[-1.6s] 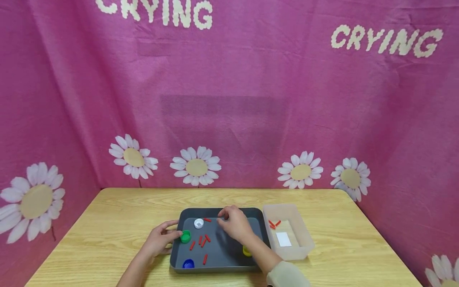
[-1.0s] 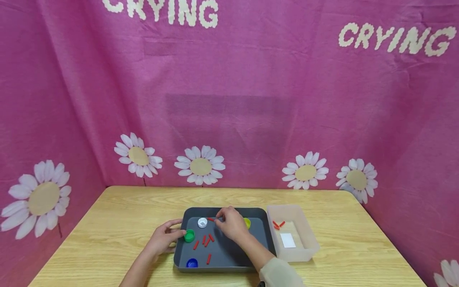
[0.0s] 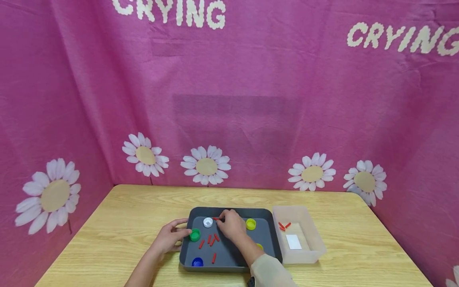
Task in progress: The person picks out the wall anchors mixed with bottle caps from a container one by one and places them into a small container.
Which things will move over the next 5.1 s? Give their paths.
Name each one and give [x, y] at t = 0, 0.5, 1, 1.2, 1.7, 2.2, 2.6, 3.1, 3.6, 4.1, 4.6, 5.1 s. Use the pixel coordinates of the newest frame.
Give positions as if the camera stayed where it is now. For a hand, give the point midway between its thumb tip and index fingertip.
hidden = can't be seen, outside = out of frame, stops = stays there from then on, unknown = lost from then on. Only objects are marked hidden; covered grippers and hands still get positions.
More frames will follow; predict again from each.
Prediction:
red wall anchor: [217, 218] [219, 220] [223, 220] [226, 219] [228, 219] [231, 221] [235, 223] [241, 224] [248, 224] [257, 222] [271, 219] [286, 218]
right hand: [222, 218] [225, 218] [229, 217] [231, 218] [233, 218] [236, 220] [240, 221] [247, 222] [253, 222] [263, 221] [277, 218] [290, 218]

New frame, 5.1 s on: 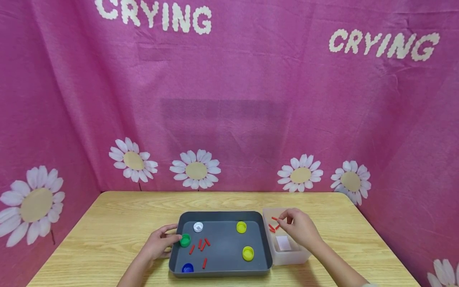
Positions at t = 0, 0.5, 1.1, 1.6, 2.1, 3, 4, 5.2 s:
red wall anchor: [275, 219] [282, 218] [284, 217] [287, 214] [288, 213] [298, 248] stops
right hand: [280, 219] [286, 219] [289, 217] [291, 214] [292, 213] [293, 213] [277, 210] [241, 223]

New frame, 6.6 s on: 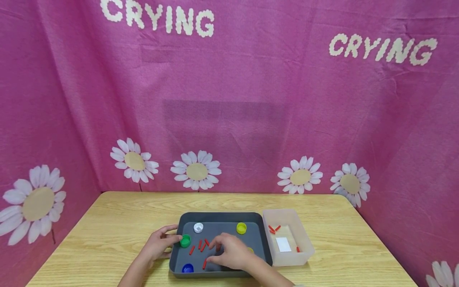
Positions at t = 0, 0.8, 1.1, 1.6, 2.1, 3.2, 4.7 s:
red wall anchor: [204, 264] [204, 262] [205, 262] [207, 261] [210, 254] [230, 243] [258, 232]
right hand: [212, 251] [205, 258] [205, 258] [208, 258] [212, 253] [232, 239] [258, 230]

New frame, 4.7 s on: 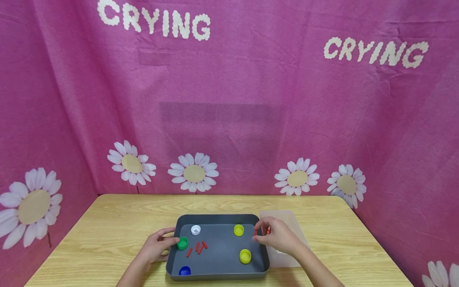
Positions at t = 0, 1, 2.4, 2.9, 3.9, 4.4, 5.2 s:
red wall anchor: [255, 234] [272, 234] [272, 246] stops
right hand: [255, 231] [272, 230] [274, 230] [271, 225] [248, 222] [237, 226] [222, 235]

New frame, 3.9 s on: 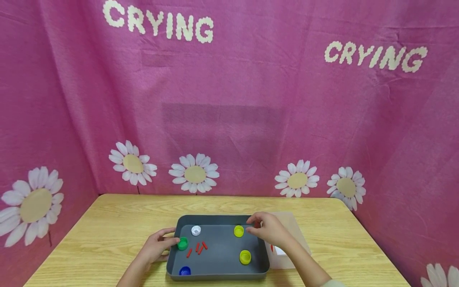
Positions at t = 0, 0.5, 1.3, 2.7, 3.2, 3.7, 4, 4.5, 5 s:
red wall anchor: [205, 246] [205, 246] [205, 246] [205, 246] [205, 245] [206, 244] [210, 241] [217, 239] [226, 239]
right hand: [248, 223] [238, 227] [222, 236] [209, 244] [210, 243] [214, 241] [218, 239] [225, 237] [234, 237]

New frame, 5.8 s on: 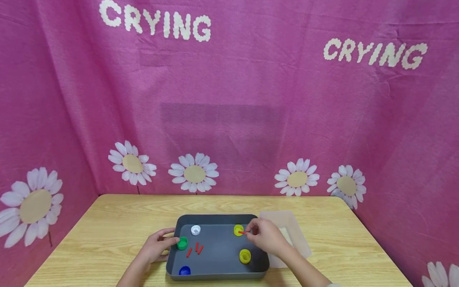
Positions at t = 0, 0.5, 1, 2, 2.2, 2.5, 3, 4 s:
red wall anchor: [242, 232] [253, 231] [266, 228] [277, 230] [278, 229] [285, 246] [285, 246] hidden
right hand: [249, 230] [260, 228] [272, 227] [283, 229] [283, 229] [282, 228] [274, 225] [247, 228]

